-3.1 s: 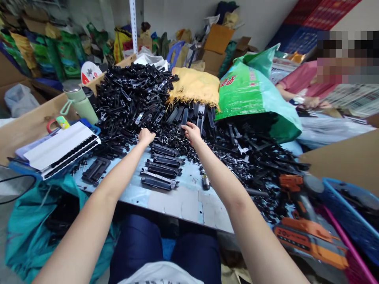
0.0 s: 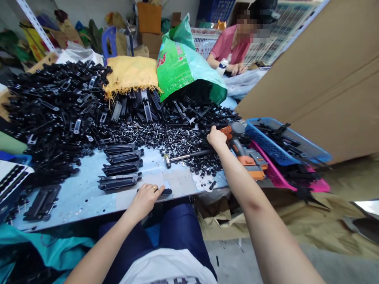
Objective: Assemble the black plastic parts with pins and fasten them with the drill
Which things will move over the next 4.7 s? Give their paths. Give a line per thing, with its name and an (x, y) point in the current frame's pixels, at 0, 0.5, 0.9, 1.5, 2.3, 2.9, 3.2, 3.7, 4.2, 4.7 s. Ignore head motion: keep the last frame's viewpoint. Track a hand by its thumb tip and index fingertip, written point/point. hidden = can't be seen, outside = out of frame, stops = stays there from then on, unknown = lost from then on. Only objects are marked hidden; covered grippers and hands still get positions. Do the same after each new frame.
black plastic channel piece: (158, 192) (153, 188) (148, 190) (146, 192) (153, 201) (155, 244) (155, 244) (150, 201) (146, 188) (146, 188)
long black plastic arm: hidden (197, 138) (169, 192) (166, 193) (174, 187) stops
left hand: (153, 194)/(165, 187) (152, 190)/(157, 182) (159, 189)/(162, 181) (167, 200)/(160, 184) (153, 214)/(154, 202) outside/(167, 275) outside/(167, 277) (160, 215)/(159, 211) (144, 179)/(143, 174) (146, 141)/(147, 141)
right hand: (213, 134)/(213, 131) (201, 142)/(200, 137) (174, 197)/(178, 191) (172, 195)/(175, 191) (186, 261)/(191, 246) (185, 281)/(192, 275) outside/(188, 280) (177, 256)/(183, 265) (172, 205)/(180, 211) (165, 138)/(166, 134)

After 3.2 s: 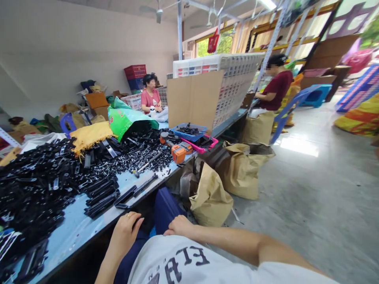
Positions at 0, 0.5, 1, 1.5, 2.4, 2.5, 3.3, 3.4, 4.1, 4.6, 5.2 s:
black plastic channel piece: (126, 196) (123, 190) (124, 196) (124, 196) (125, 195) (125, 195) (129, 198) (128, 198) (128, 202) (120, 217) (116, 209)
long black plastic arm: (146, 185) (146, 185) (146, 185) (146, 185) (146, 185) (146, 185) (140, 191) (140, 191) (142, 195) (137, 206) (133, 190)
left hand: (141, 219)/(142, 217) (131, 194)/(132, 195) (118, 185)/(117, 184) (116, 169)/(117, 169) (111, 203)/(108, 200) (114, 202)/(113, 198) (138, 194)/(133, 189) (139, 194)/(133, 190) (126, 202)/(127, 196) (106, 204)/(116, 210) (106, 201)/(105, 215)
right hand: (164, 235)/(172, 235) (156, 221)/(163, 226) (140, 190)/(148, 193) (129, 161)/(129, 159) (126, 182)/(134, 180) (126, 183)/(133, 181) (140, 190)/(133, 185) (141, 191)/(134, 187) (139, 195)/(144, 186) (134, 208)/(137, 196) (117, 208)/(119, 197)

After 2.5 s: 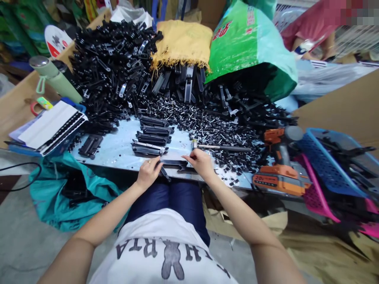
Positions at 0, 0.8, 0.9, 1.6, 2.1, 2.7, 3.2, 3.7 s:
black plastic channel piece: (172, 163) (173, 164) (173, 162) (171, 172) (158, 200) (158, 169) (159, 178) (175, 200)
long black plastic arm: (188, 170) (188, 168) (188, 168) (188, 177) (181, 205) (186, 170) (173, 182) hidden
left hand: (160, 164)/(161, 157) (186, 174)/(183, 162) (186, 174)/(183, 163) (171, 182)/(176, 171) (155, 183)/(160, 194) (154, 159)/(146, 166) (154, 176)/(146, 179) (168, 213)/(174, 185)
right hand: (184, 156)/(192, 159) (191, 173)/(187, 161) (190, 173)/(187, 162) (188, 181)/(199, 175) (182, 228)/(191, 199) (161, 181)/(167, 164) (173, 193)/(182, 182) (172, 176)/(169, 162)

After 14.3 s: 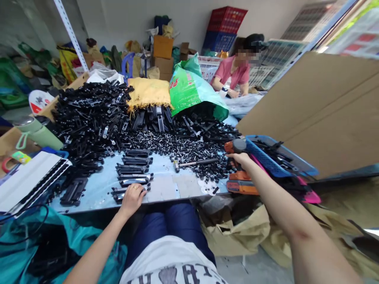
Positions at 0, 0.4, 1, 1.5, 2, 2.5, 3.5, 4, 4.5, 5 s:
batch of assembled black plastic parts: (133, 174) (133, 174) (133, 174) (131, 177) (129, 182) (120, 212) outside (36, 265) outside hidden
teal sack: (50, 248) (50, 248) (50, 248) (50, 248) (50, 248) (50, 248) (50, 248) (50, 272) outside (43, 277)
left hand: (144, 192)/(146, 191) (145, 194)/(146, 190) (118, 197)/(118, 194) (114, 217)/(117, 211) (124, 205)/(129, 206) (123, 221)/(121, 213) (29, 273)/(42, 262) (43, 260)/(43, 259) unknown
right hand: (223, 162)/(225, 162) (221, 154)/(227, 155) (157, 156)/(156, 152) (138, 158)/(134, 154) (129, 173)/(128, 154) (129, 206)/(119, 185) outside/(8, 279) (86, 267)/(90, 266) (85, 281)/(87, 278) (107, 254)/(102, 254)

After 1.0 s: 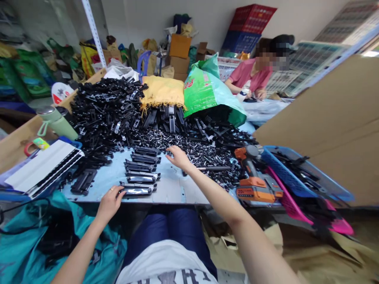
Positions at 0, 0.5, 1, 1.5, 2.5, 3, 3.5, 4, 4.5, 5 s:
batch of assembled black plastic parts: (141, 171) (141, 173) (138, 178) (128, 206) (31, 258) (49, 241) (32, 256) hidden hidden hidden
teal sack: (59, 241) (59, 241) (59, 241) (59, 241) (59, 241) (59, 250) (39, 266) (53, 253) stops
short black plastic link: hidden hidden hidden hidden hidden hidden hidden (75, 191) (130, 161) (161, 186)
left hand: (126, 191)/(126, 188) (120, 210)/(124, 205) (131, 200)/(135, 201) (129, 216)/(127, 207) (43, 247)/(54, 239) (55, 237)/(54, 236) unknown
right hand: (168, 155)/(167, 151) (148, 155)/(144, 150) (138, 169)/(138, 150) (136, 202)/(128, 179) (34, 279)/(25, 249) (90, 252)/(94, 251) (89, 266)/(91, 263) (111, 245)/(107, 244) (163, 194)/(161, 196) (146, 125)/(151, 123)

